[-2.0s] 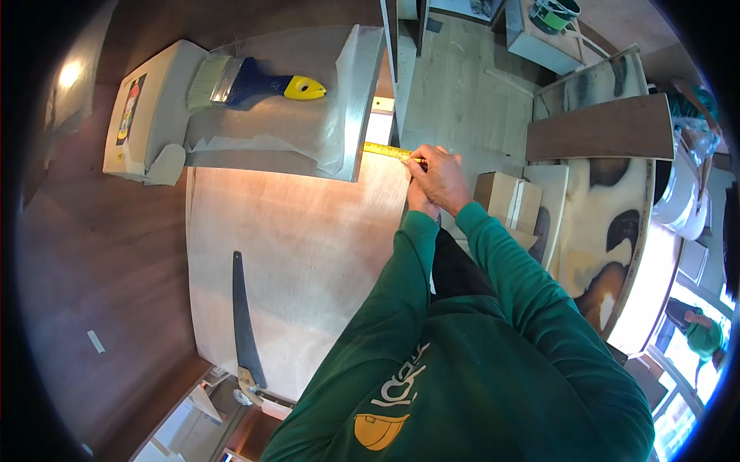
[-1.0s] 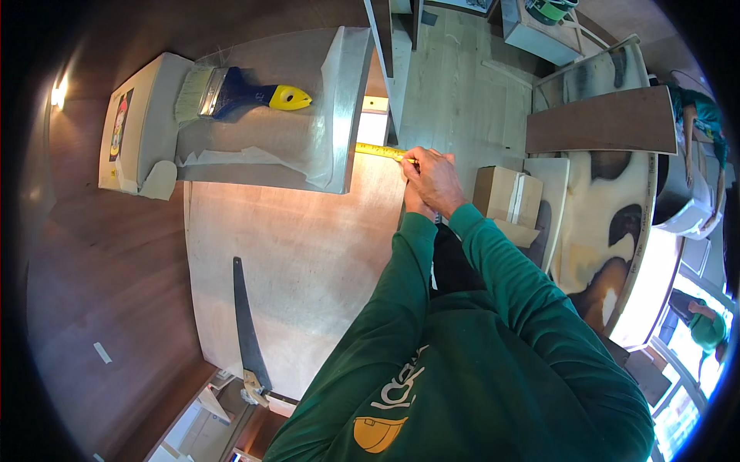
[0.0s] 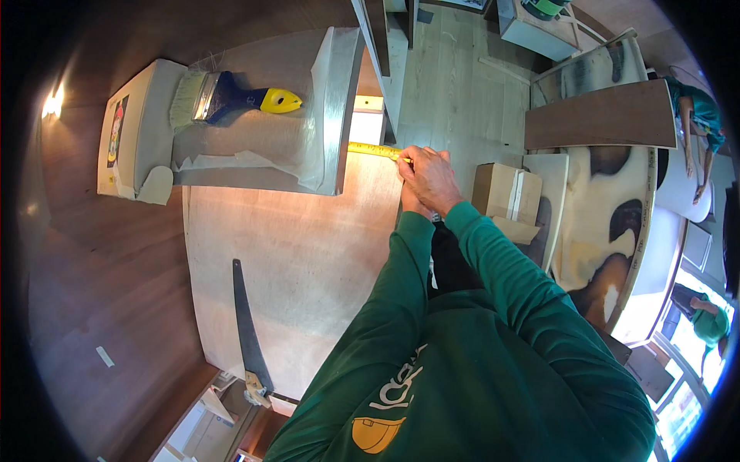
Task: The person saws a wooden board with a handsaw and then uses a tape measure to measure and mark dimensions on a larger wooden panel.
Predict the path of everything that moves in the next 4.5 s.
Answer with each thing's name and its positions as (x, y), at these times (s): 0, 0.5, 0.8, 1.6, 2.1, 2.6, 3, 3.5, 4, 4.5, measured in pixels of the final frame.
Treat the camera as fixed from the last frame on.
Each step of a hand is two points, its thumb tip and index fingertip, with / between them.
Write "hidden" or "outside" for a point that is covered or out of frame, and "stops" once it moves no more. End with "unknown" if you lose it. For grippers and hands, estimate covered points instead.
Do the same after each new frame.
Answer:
red tape measure with yellow blade: (378, 150) (378, 151) (378, 149) (377, 150) (432, 161) (411, 198) (377, 345) (421, 409) (435, 397) (378, 392)
yellow pencil: (402, 159) (402, 162) (403, 160) (401, 162) (419, 151) (463, 145) (365, 256) (231, 322) (251, 268) (282, 220)
handsaw with wooden handle: (246, 335) (246, 335) (246, 335) (246, 335) (246, 335) (246, 335) (246, 335) (254, 338) (272, 301) (293, 263)
left hand: (415, 157)/(427, 156) (415, 157)/(428, 157) (416, 158)/(429, 158) (416, 157)/(428, 157) (413, 151)/(426, 151) (378, 174)/(392, 173) (354, 328)/(362, 325) (402, 404)/(408, 401) (408, 392)/(418, 388) (351, 386)/(361, 385)
right hand: (401, 162)/(405, 161) (401, 165)/(405, 163) (401, 163)/(406, 161) (401, 166)/(405, 164) (419, 153)/(422, 150) (473, 152)/(463, 147) (377, 269)/(370, 263) (254, 330)/(239, 321) (269, 280)/(267, 273) (299, 236)/(295, 225)

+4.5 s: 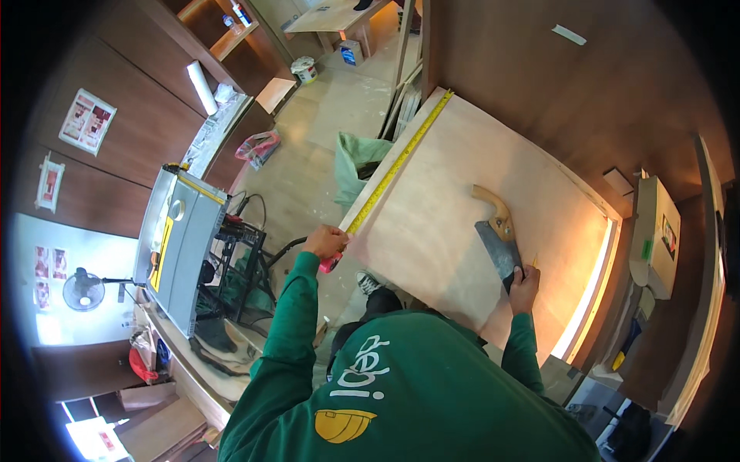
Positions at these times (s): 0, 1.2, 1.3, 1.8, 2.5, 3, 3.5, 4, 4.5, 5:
yellow pencil: (535, 262) hidden hidden (360, 212) (353, 215) stops
handsaw with wooden handle: (502, 252) (491, 256) (485, 256) (435, 204) stops
right hand: (518, 268)/(524, 267) (513, 239)/(517, 229) (502, 230)/(503, 223) (358, 215)/(358, 213) (352, 221)/(353, 219) stops

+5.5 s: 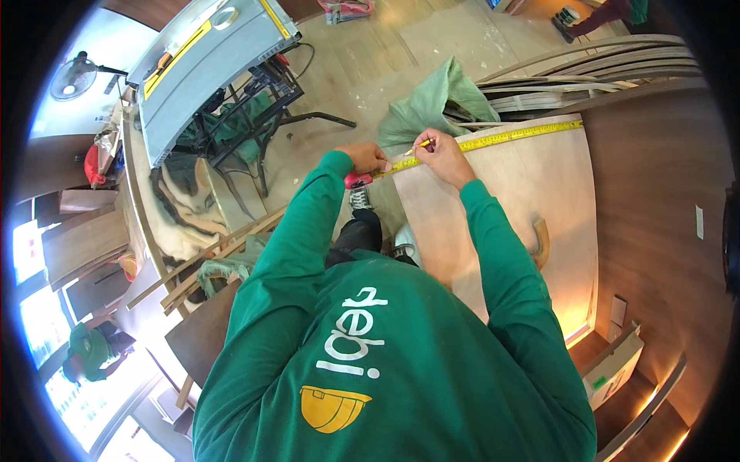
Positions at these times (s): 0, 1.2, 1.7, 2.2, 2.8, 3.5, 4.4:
red tape measure with yellow blade: (357, 180) (359, 178) (355, 180) (349, 179) (336, 166) (401, 272) (414, 378)
yellow pencil: (421, 146) (421, 147) (417, 147) (423, 141) (442, 243) hidden hidden
left hand: (391, 169)/(384, 172) (390, 169)/(386, 170) (389, 168)/(383, 170) (383, 169)/(371, 173) (368, 151)/(355, 157) (431, 263)/(425, 262) (482, 272)/(513, 258)
right hand: (415, 151)/(418, 149) (414, 150)/(418, 149) (412, 152)/(416, 150) (414, 144)/(416, 143) (436, 240)/(430, 238) (431, 278)/(421, 268) (432, 380)/(421, 376)

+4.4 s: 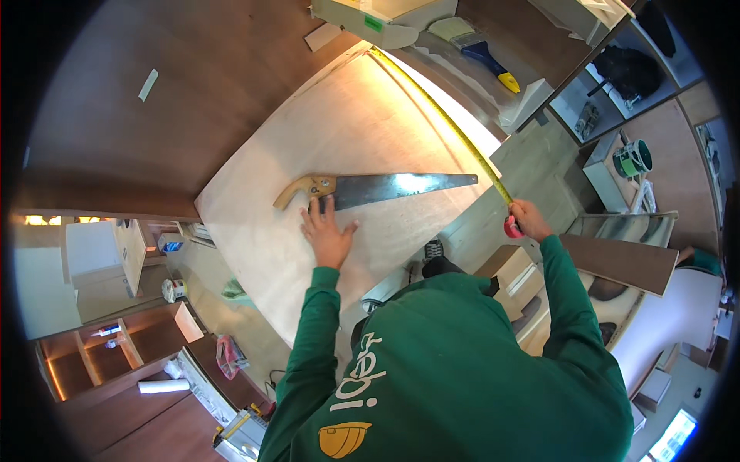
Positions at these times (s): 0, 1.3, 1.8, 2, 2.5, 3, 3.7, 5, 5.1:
red tape measure with yellow blade: (513, 226) (515, 218) (512, 216) (512, 215) (513, 216) (490, 222) (340, 338) (319, 374) (317, 383)
left hand: (359, 223)/(331, 199) (350, 229)/(314, 203) stops
right hand: (511, 205)/(511, 216) (515, 198)/(515, 205) (513, 196)/(512, 202) (513, 197)/(513, 203) (513, 197)/(514, 203) (483, 198)/(486, 212) (309, 329)/(310, 324) (312, 299)/(305, 292) (306, 335)/(300, 328)

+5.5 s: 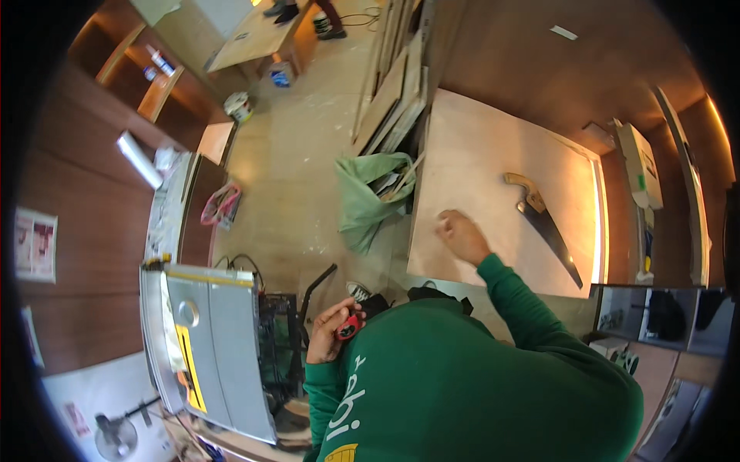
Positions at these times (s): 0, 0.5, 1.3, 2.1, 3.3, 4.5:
red tape measure with yellow blade: (349, 327) (380, 266) (445, 241) (276, 257) (141, 232) (73, 373)
yellow pencil: hidden hidden hidden hidden (459, 405) (302, 310)
handsaw with wooden handle: (543, 225) (540, 228) (549, 233) (328, 245) (205, 192) hidden
large plywood panel: (503, 196) (503, 196) (503, 196) (497, 199) (441, 253) (248, 281)
left hand: (342, 309)/(352, 298) (401, 246)/(396, 254) (457, 268)/(466, 227) (272, 222)/(278, 214) (109, 206)/(123, 184) unknown
right hand: (440, 229)/(445, 219) (522, 212)/(536, 197) (543, 217)/(549, 190) (521, 275)/(506, 283) (499, 379)/(496, 382) (268, 238)/(267, 238)

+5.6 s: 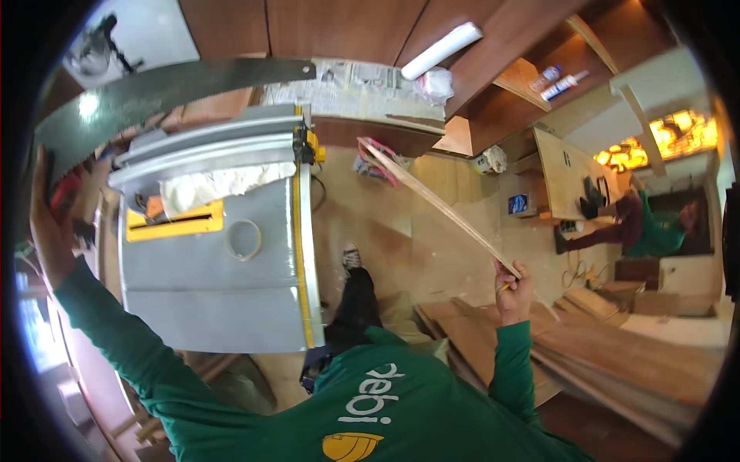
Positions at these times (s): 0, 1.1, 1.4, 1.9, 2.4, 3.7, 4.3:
red tape measure with yellow blade: (65, 191) (199, 106) (313, 76) (355, 110) (346, 119) (296, 82) (387, 83)
handsaw with wooden handle: (145, 95) (260, 73) (340, 59) (363, 96) (358, 86) stops
large plywood panel: (445, 210) (453, 207) (454, 205) (428, 198) (419, 202) (425, 190) (450, 174)
long metal straightedge: hidden (239, 66) (239, 66) (239, 66) (239, 66) (258, 57) (333, 29)
left hand: (54, 177)/(48, 151) (191, 66)/(198, 78) (317, 52)/(317, 58) (356, 94)/(355, 101) (348, 102)/(351, 111) (302, 67)/(303, 73) (394, 63)/(386, 71)
right hand: (516, 261)/(516, 264) (498, 222)/(501, 224) (482, 223)/(486, 226) (479, 224)/(480, 223) (488, 221)/(485, 221) (490, 198)/(488, 197) (510, 179)/(508, 180)

